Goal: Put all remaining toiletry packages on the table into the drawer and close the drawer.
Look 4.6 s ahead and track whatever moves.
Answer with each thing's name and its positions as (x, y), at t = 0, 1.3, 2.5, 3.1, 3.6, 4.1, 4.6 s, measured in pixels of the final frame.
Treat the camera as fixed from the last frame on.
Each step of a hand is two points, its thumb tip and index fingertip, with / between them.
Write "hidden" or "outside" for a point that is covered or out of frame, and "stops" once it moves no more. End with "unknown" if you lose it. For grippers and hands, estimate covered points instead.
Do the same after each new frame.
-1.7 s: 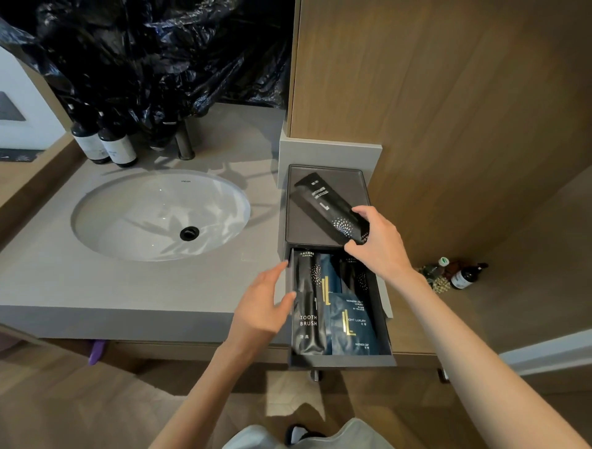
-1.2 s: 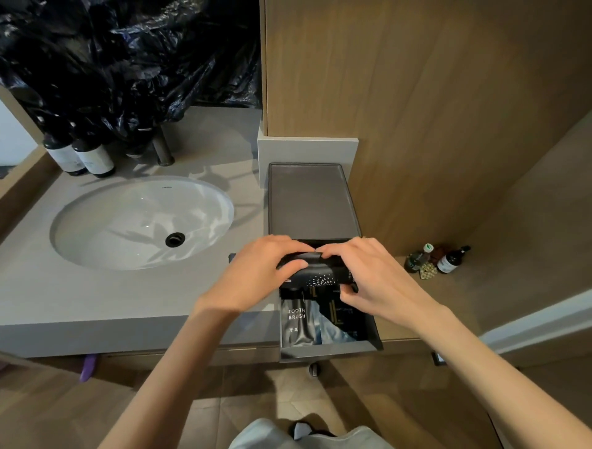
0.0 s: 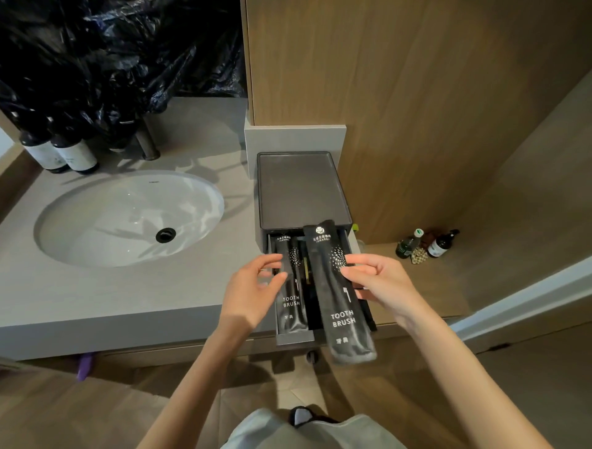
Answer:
black toothbrush packet: (338, 292) (314, 281) (312, 268) stops
left hand: (285, 270)/(281, 253) (305, 286)/(298, 253) (304, 299)/(291, 259) (294, 294)/(287, 258) outside outside outside
right hand: (340, 270)/(340, 257) (323, 265)/(323, 243) (314, 317)/(302, 254) (313, 288)/(299, 247) (53, 342)/(46, 318) outside outside

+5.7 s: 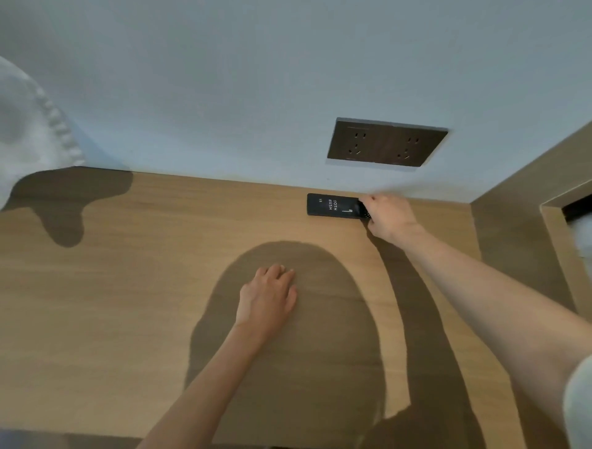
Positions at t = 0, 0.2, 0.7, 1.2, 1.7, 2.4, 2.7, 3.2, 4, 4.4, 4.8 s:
black toothbrush packet: (353, 207) (352, 211) (395, 268) outside hidden hidden outside outside outside outside outside
left hand: (294, 288)/(291, 276) (295, 279)/(294, 264) (333, 235)/(329, 204) outside unknown
right hand: (373, 216)/(365, 200) (377, 214)/(369, 208) (424, 269)/(412, 252) outside unknown

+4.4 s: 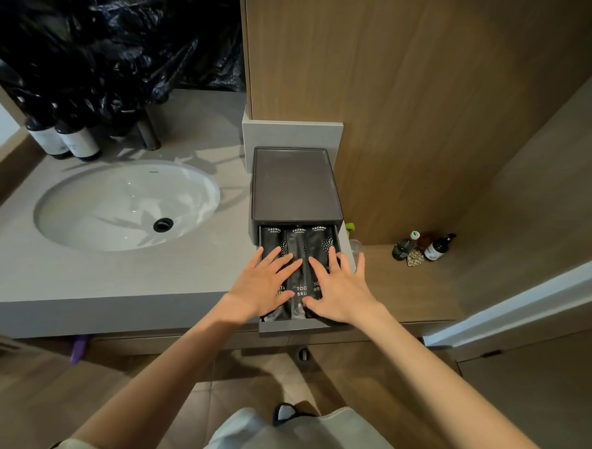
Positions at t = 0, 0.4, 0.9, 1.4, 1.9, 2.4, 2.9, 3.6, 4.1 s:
dark gray amenity box drawer: (302, 280) (302, 280) (302, 280) (302, 280) (302, 277) (302, 277) (298, 249) (295, 235) (295, 235)
left hand: (296, 288)/(301, 254) (300, 283)/(308, 260) (308, 293)/(303, 264) (310, 293)/(303, 262) (288, 312)/(285, 288) (274, 346)/(275, 325) (272, 287)/(273, 274) (260, 229)/(273, 203) (256, 248)/(270, 220)
right hand: (302, 295)/(312, 252) (316, 284)/(314, 252) (318, 264)/(318, 246) (319, 254)/(317, 232) (322, 307)/(320, 282) (329, 330)/(324, 315) (321, 287)/(317, 273) (323, 230)/(314, 204) (328, 223)/(315, 202)

